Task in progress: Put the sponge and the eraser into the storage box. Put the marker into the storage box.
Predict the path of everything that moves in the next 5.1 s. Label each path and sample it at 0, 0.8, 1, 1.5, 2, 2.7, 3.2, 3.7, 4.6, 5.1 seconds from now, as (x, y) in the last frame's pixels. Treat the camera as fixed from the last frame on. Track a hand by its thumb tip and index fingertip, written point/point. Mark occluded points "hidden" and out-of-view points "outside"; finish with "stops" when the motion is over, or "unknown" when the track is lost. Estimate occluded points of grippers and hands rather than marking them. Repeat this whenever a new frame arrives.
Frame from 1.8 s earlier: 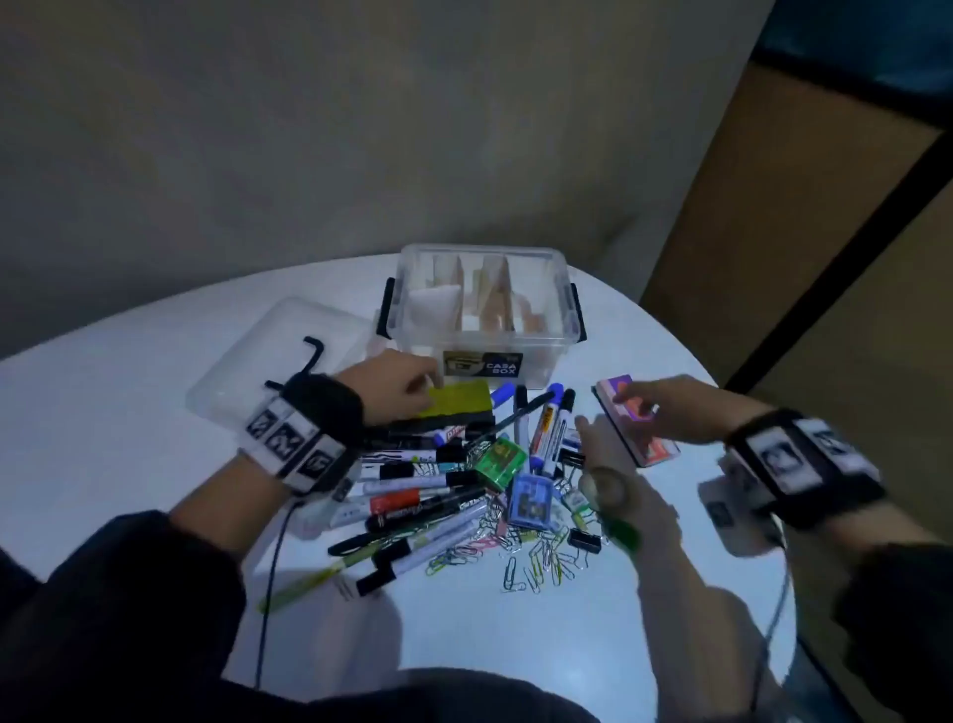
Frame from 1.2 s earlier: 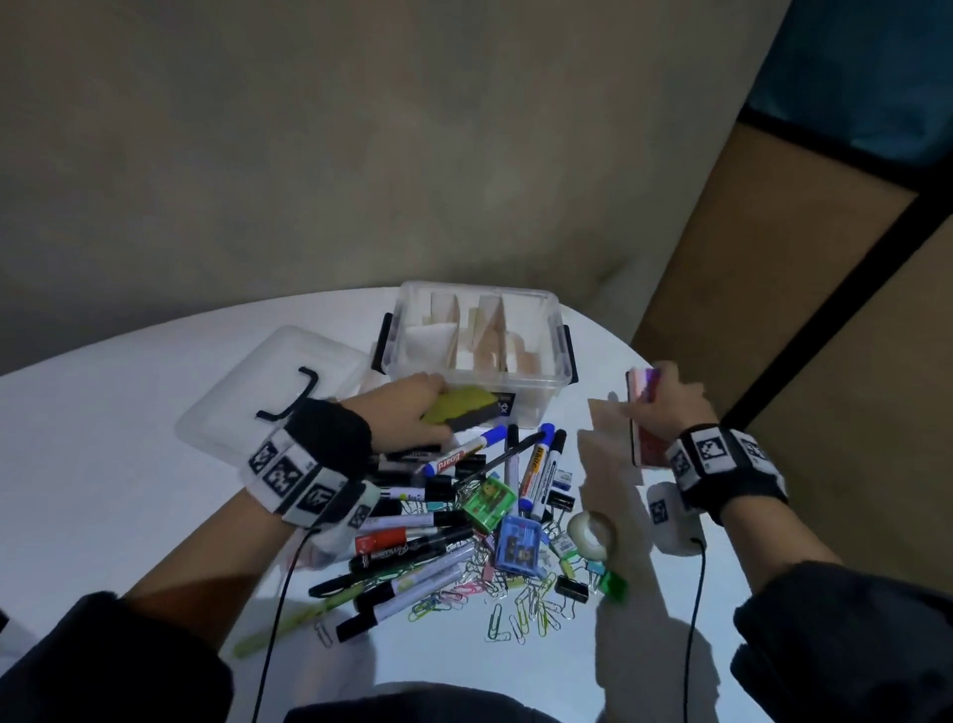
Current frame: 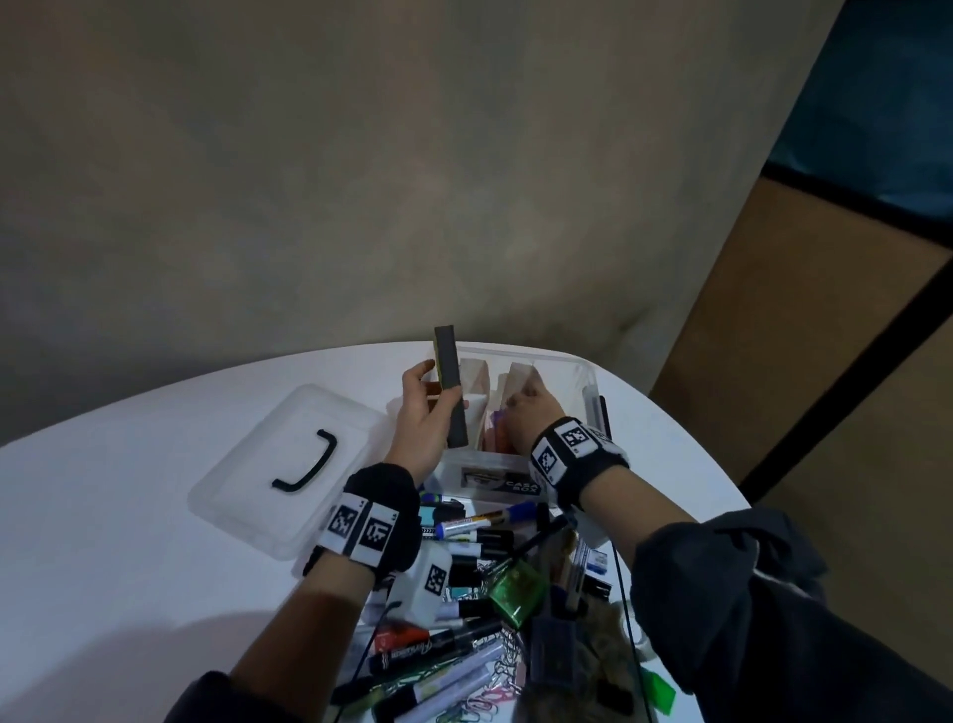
yellow and black sponge: (450, 385) (518, 398) (494, 416) (498, 429) (503, 437) hidden hidden hidden hidden hidden
blue board eraser: hidden hidden hidden (340, 415) (483, 357) (503, 417) (500, 418) (512, 419) stops
bunch of blue and black markers: (572, 564) (572, 564) (572, 564) (572, 564) (572, 564) (572, 564) (572, 564) (574, 563) (567, 526) (572, 518)
blue-capped and black-capped markers: (484, 522) (484, 522) (484, 522) (484, 522) (484, 522) (484, 522) (484, 522) (502, 515) (488, 518) (480, 543)
left hand: (453, 382)/(436, 361) (376, 466)/(354, 461) (377, 523)/(350, 500) (363, 421)/(327, 429) (457, 350)/(464, 347) (459, 385)/(454, 371) (460, 420)/(472, 402) (467, 524)/(473, 521) (460, 555)/(456, 524) (453, 560)/(449, 536)
right hand: (507, 435)/(509, 425) (523, 378)/(530, 381) (508, 400)/(506, 394) (514, 398)/(512, 398) (494, 381)/(511, 410) (519, 397)/(522, 387) (522, 419)/(516, 415) (573, 528)/(604, 538) (539, 533)/(565, 546) (551, 530)/(568, 537)

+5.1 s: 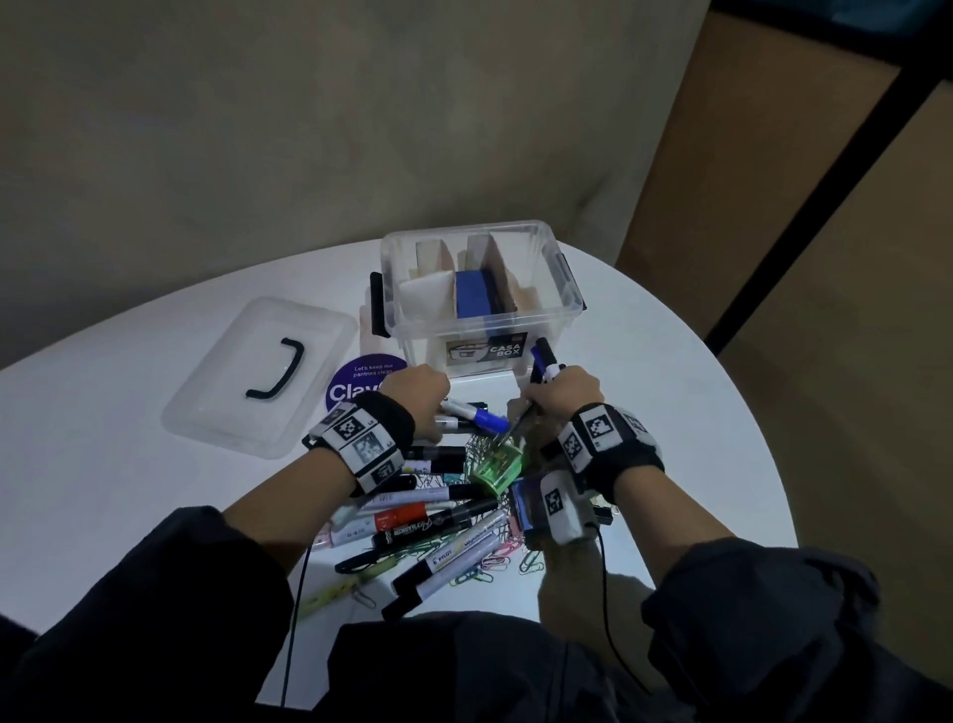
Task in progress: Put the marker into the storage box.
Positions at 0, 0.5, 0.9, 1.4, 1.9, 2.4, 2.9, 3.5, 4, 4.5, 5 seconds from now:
bunch of blue and black markers: (545, 376) (588, 235) (515, 255) (519, 277) (523, 297) stops
blue-capped and black-capped markers: (463, 416) (455, 280) (435, 203) (517, 199) (532, 296) hidden hidden hidden hidden hidden hidden
bunch of black-capped markers and pens: (439, 550) (439, 550) (439, 550) (439, 550) (439, 550) (439, 550) (459, 534) (450, 568) (442, 577) (442, 531) (443, 500)
bunch with red marker and yellow-green pen: (392, 519) (392, 519) (392, 519) (392, 519) (392, 519) (404, 514) (384, 526) (390, 517) (356, 493) (376, 598) (309, 473)
left hand: (438, 430)/(432, 410) (456, 313)/(451, 322) (459, 209)/(455, 192) (543, 220)/(542, 218) (523, 287)/(521, 279) (414, 497)/(416, 493) (388, 471)/(382, 462) (393, 549)/(364, 546) (379, 495)/(355, 519) (389, 658)/(352, 632) (324, 492)/(315, 504)
right hand: (527, 391)/(544, 395) (559, 228)/(575, 253) (507, 253)/(520, 259) (635, 214)/(620, 205) (560, 354)/(572, 369) (467, 514)/(463, 499) (483, 495)/(478, 477) (451, 582)/(428, 560) (471, 591)/(439, 556) (459, 549)/(441, 520) (475, 496)/(466, 476)

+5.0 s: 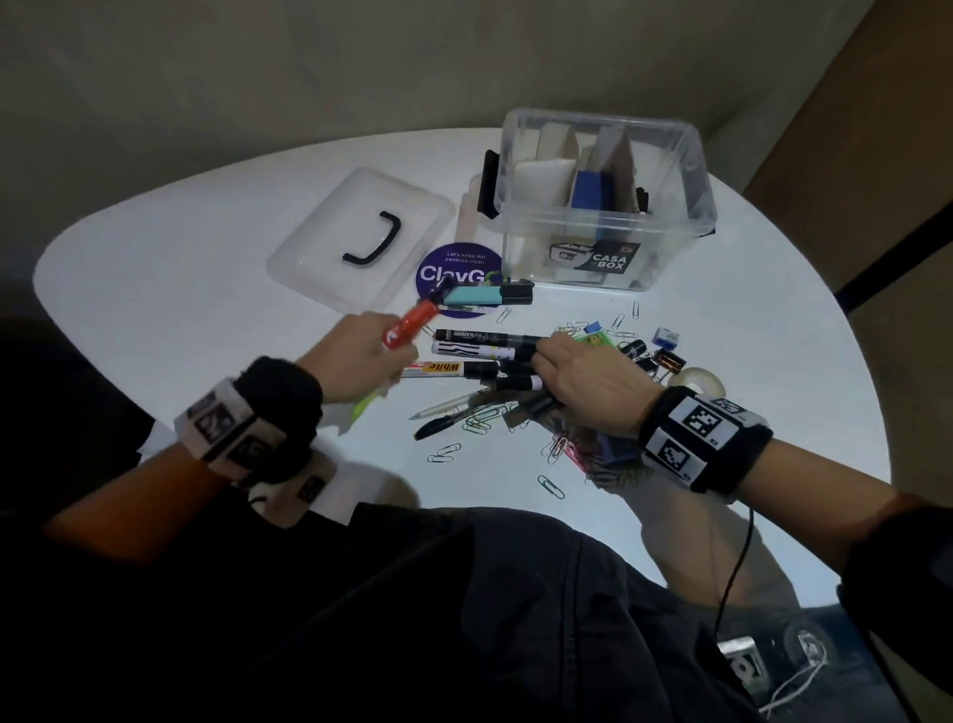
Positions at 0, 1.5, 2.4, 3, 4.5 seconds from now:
bunch of black-capped markers and pens: (514, 397) (721, 144) hidden hidden hidden
bunch with red marker and yellow-green pen: (399, 334) (552, 102) (680, 148) hidden (665, 189)
pair of black and white markers: (485, 346) (485, 346) (485, 346) (485, 346) (714, 138)
left hand: (415, 351)/(405, 360) (576, 118)/(584, 130) (695, 173)/(676, 171) (510, 193)/(519, 211) (472, 298)/(476, 278)
right hand: (554, 393)/(548, 371) (704, 165)/(713, 173) (840, 111)/(843, 87) (623, 171)/(618, 192) (742, 128)/(756, 146)

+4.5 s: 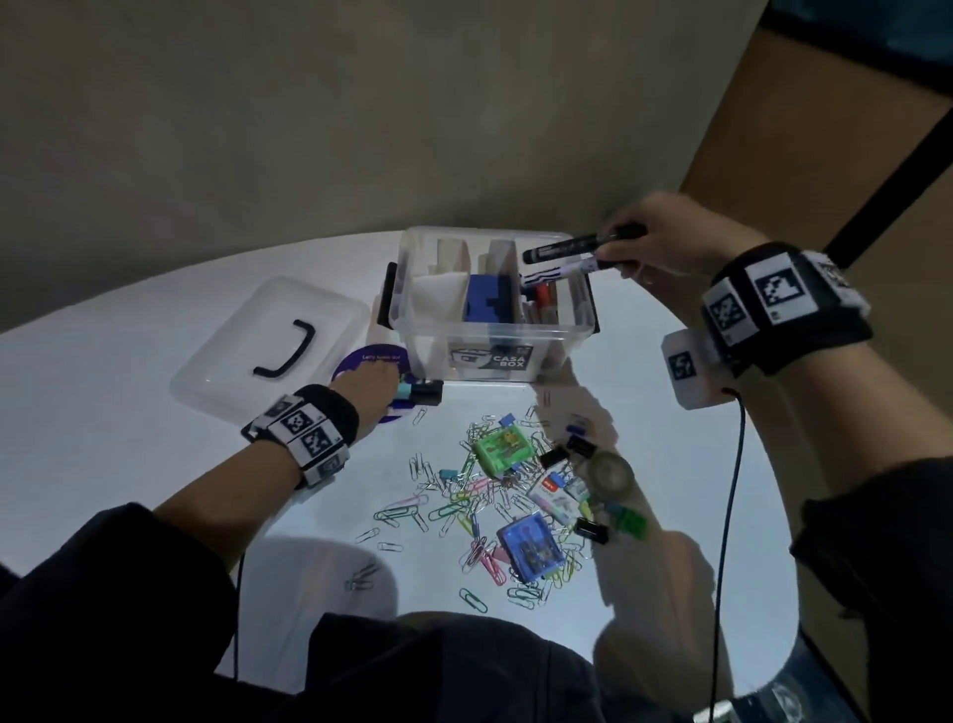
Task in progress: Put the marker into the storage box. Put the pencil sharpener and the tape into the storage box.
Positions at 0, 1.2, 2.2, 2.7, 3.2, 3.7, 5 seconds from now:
pair of black and white markers: (578, 256) (541, 282) stops
teal highlighter: (410, 392) hidden (551, 310) stops
large green pencil sharpener: (503, 450) (503, 450) (490, 425) (451, 315) (448, 299) (469, 282) (485, 268)
blue pencil sharpener: (530, 547) (530, 547) (535, 483) (513, 267) (484, 280) hidden (486, 302)
left hand: (386, 402)/(390, 381) (576, 316)/(561, 325) (495, 458)/(494, 410) (466, 351)/(437, 304) (463, 319)/(434, 286) (491, 301)/(439, 230) (542, 509)/(556, 493)
right hand: (598, 249)/(611, 264) (636, 306)/(652, 287) (543, 526)/(528, 467) (499, 301)/(509, 265) (491, 279)/(495, 271) (492, 305)/(465, 263) (618, 474)/(609, 461)

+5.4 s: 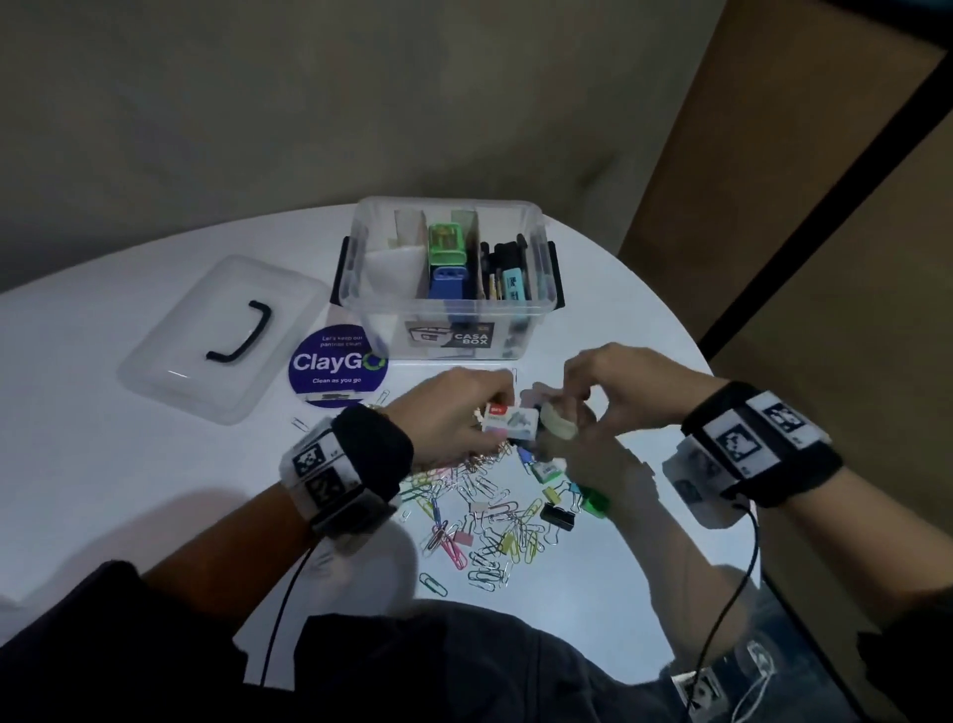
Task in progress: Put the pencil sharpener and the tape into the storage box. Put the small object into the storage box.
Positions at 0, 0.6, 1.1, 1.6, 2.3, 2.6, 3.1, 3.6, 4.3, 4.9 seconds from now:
small white staple box: (509, 422) (395, 244) (460, 266) (459, 285) (446, 287) stops
small blue and white eraser: (541, 402) (541, 402) (541, 402) (541, 402) (566, 404) (575, 394) (512, 271) hidden hidden hidden
small green and white eraser: (546, 470) (546, 470) (546, 470) (546, 470) (545, 472) (544, 459) (434, 267) hidden hidden hidden
small green sharpener: (594, 502) (594, 502) (594, 502) (594, 502) (594, 502) (594, 502) (594, 502) (594, 502) (594, 502) (594, 425)
black binder clip: (557, 517) (557, 517) (557, 517) (557, 517) (557, 517) (557, 517) (557, 517) (557, 517) (557, 517) (522, 477)
left hand: (511, 438)/(505, 409) (398, 255)/(403, 237) (442, 271)/(448, 257) (438, 269)/(440, 269) (535, 483)/(563, 464) (546, 469)/(548, 450) (442, 274)/(441, 249) (441, 297)/(428, 263) (558, 452)/(563, 443) (511, 468)/(512, 464)
right hand: (581, 433)/(577, 422) (443, 290)/(454, 291) (551, 260)/(540, 262) (555, 275)/(550, 243) (576, 416)/(570, 400) (583, 399)/(574, 393) (513, 284)/(516, 266) (464, 282)/(469, 268) (590, 461)/(581, 436) (593, 441)/(596, 429)

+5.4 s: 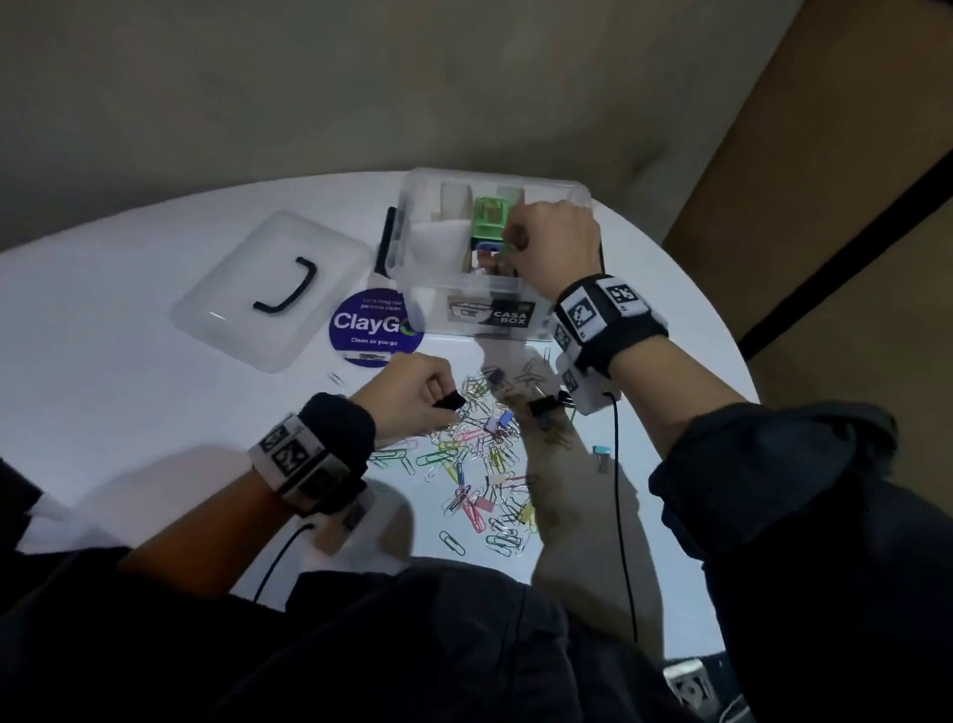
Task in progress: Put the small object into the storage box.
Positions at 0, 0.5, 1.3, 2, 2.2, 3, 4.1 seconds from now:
black binder clip: (450, 401) (393, 209) hidden hidden hidden hidden hidden
pair of black binder clips: (552, 402) (552, 402) (562, 391) (579, 365) (501, 245) hidden hidden
small blue binder clip: (505, 422) (505, 422) (505, 422) (480, 421) (472, 421) (460, 406) hidden
left hand: (457, 419)/(451, 402) (404, 214)/(415, 208) (433, 246)/(450, 233) (490, 421)/(498, 421) (473, 427)/(472, 424) (456, 400)/(460, 395) (559, 463)/(549, 443)
right hand: (513, 247)/(507, 236) (570, 328)/(584, 342) (543, 398)/(559, 380) (566, 349)/(567, 370) (477, 243)/(475, 259) (531, 442)/(545, 422) (592, 467)/(609, 448)

